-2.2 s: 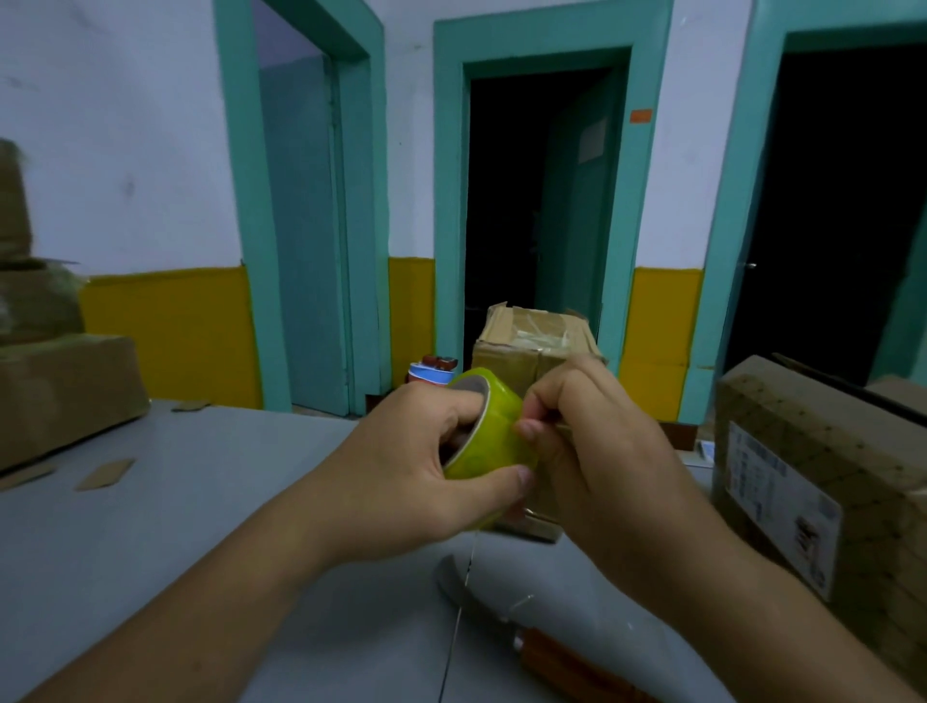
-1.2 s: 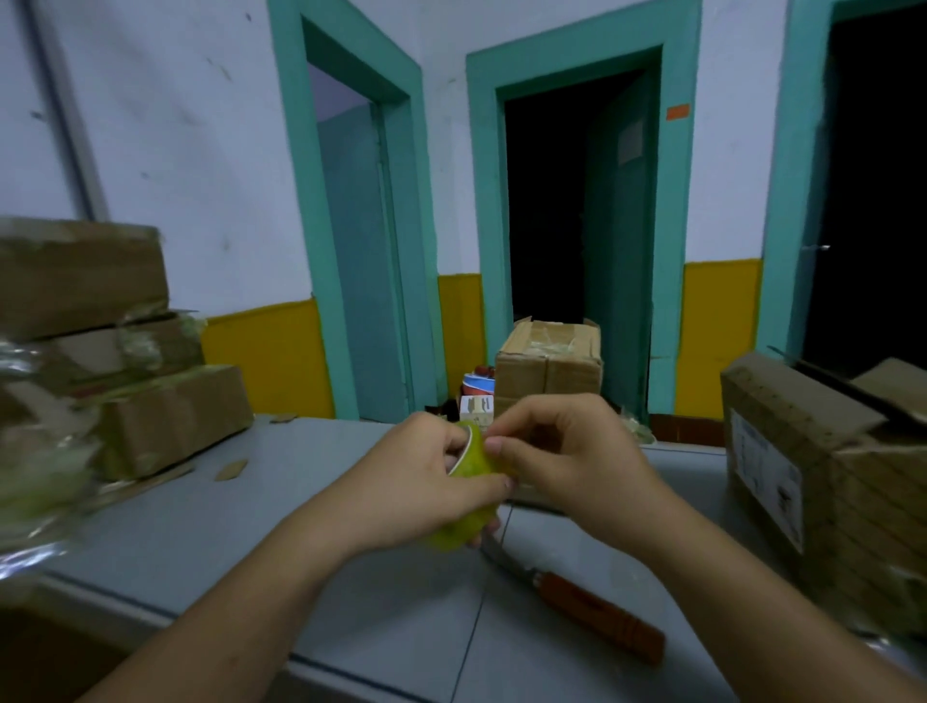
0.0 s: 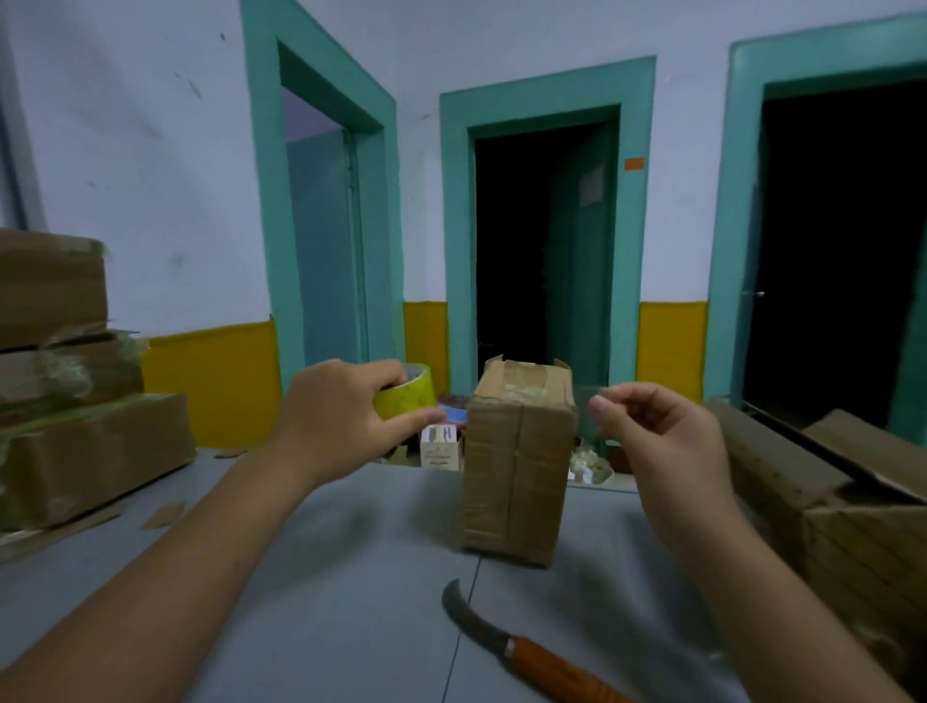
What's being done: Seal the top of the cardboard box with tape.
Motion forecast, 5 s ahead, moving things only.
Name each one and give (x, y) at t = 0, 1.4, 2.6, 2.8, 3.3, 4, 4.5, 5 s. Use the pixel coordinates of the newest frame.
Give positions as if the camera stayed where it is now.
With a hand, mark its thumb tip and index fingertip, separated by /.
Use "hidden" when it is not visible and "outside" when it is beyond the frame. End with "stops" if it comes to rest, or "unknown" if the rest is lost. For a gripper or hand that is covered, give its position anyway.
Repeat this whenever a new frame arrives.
yellow-green tape roll: (403, 394) (450, 389) (490, 441) (484, 430) (476, 417) (480, 441) (476, 439) (472, 438)
small cardboard box: (519, 461) (526, 444) (548, 454) (553, 454) (536, 446) (525, 474) (524, 468) (517, 466)
curved knife with orange handle: (527, 657) (527, 657) (527, 657) (527, 657) (527, 657) (527, 657) (618, 632) (579, 478)
left hand: (446, 413)/(401, 409) (476, 409)/(443, 398) (526, 468)/(509, 439) (528, 471)/(495, 428) (520, 429)/(523, 377) (527, 452)/(528, 389) (522, 463)/(529, 390) (525, 455)/(532, 378)
right hand: (599, 406)/(601, 400) (588, 396)/(573, 396) (613, 413)/(602, 399) (612, 413)/(605, 397) (605, 403)/(593, 388) (607, 403)/(626, 378) outside/(517, 695) (535, 518)/(540, 528)

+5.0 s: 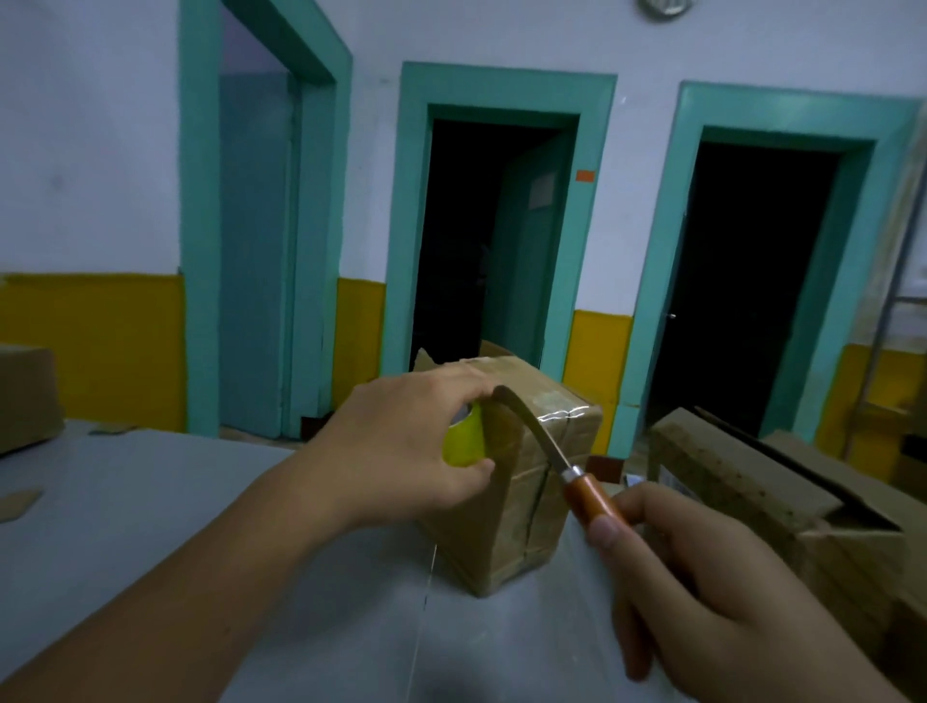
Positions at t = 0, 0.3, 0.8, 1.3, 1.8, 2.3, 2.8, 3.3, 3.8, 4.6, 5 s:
yellow-green tape roll: (462, 435) (447, 441) (449, 456) (439, 461) (455, 458) (417, 560) (443, 572) stops
small cardboard box: (510, 471) (504, 473) (505, 473) (511, 471) (515, 470) (527, 472) (531, 472) (521, 478) (519, 480) (522, 483) (521, 487)
curved knife with orange handle: (581, 490) (557, 496) (525, 463) (540, 661) (528, 679) stops
left hand: (508, 458)/(522, 370) (501, 454)/(515, 367) (498, 465)/(523, 392) (484, 472)/(524, 376) (475, 497)/(518, 382) (420, 613)/(437, 435) (487, 450)/(491, 413) (477, 433)/(478, 400) (472, 421)/(467, 389) (469, 415)/(500, 404) (493, 422)/(498, 411)
right hand: (558, 543)/(542, 549) (552, 503)/(547, 530) (523, 450)/(541, 523) (521, 630)/(546, 652) (582, 406)/(598, 354) (537, 466)/(598, 365) (544, 461)/(580, 387) (568, 449)/(586, 394) (578, 447)/(577, 411) (578, 453)/(576, 410) (572, 454)/(569, 415)

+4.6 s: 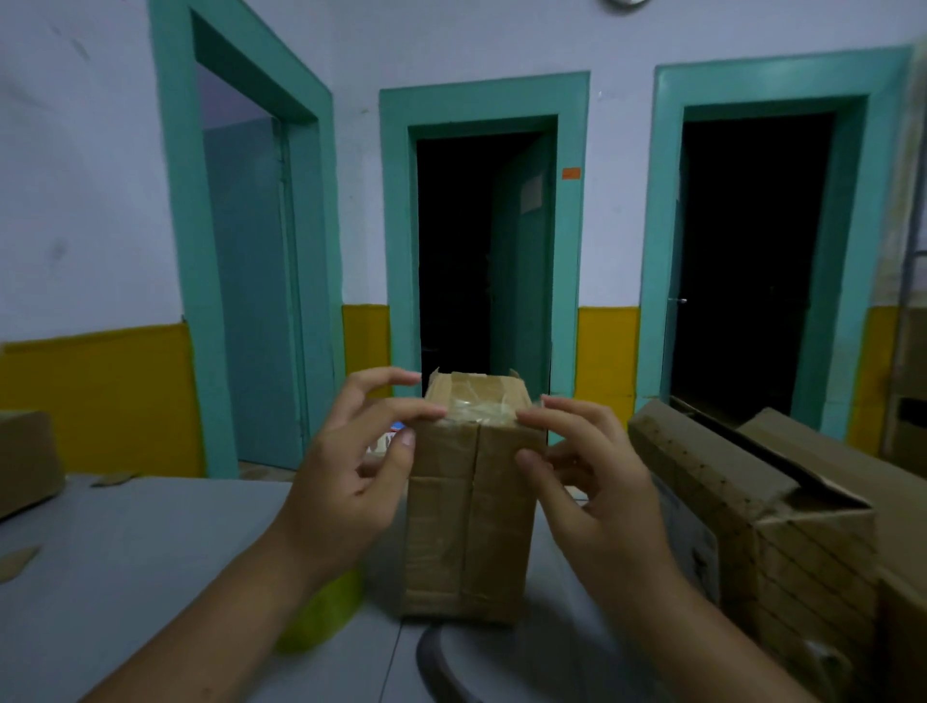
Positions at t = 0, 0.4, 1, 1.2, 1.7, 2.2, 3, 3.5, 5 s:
small cardboard box: (471, 496) (470, 500) (489, 499) (485, 507) (499, 510) (496, 512) (497, 512) (480, 499) (471, 440)
left hand: (416, 431)/(445, 417) (436, 437)/(444, 425) (404, 421)/(419, 392) (407, 422)/(422, 404) (407, 414)/(414, 412) (422, 425)/(428, 405) (441, 440)/(459, 417) (470, 456)/(477, 425) (454, 420)/(441, 387)
right hand: (525, 459)/(519, 415) (522, 460)/(514, 421) (550, 432)/(536, 426) (557, 423)/(533, 424) (542, 435)/(535, 421) (557, 444)/(523, 432) (522, 452)/(504, 431) (512, 457)/(498, 427) (499, 501)/(498, 451)

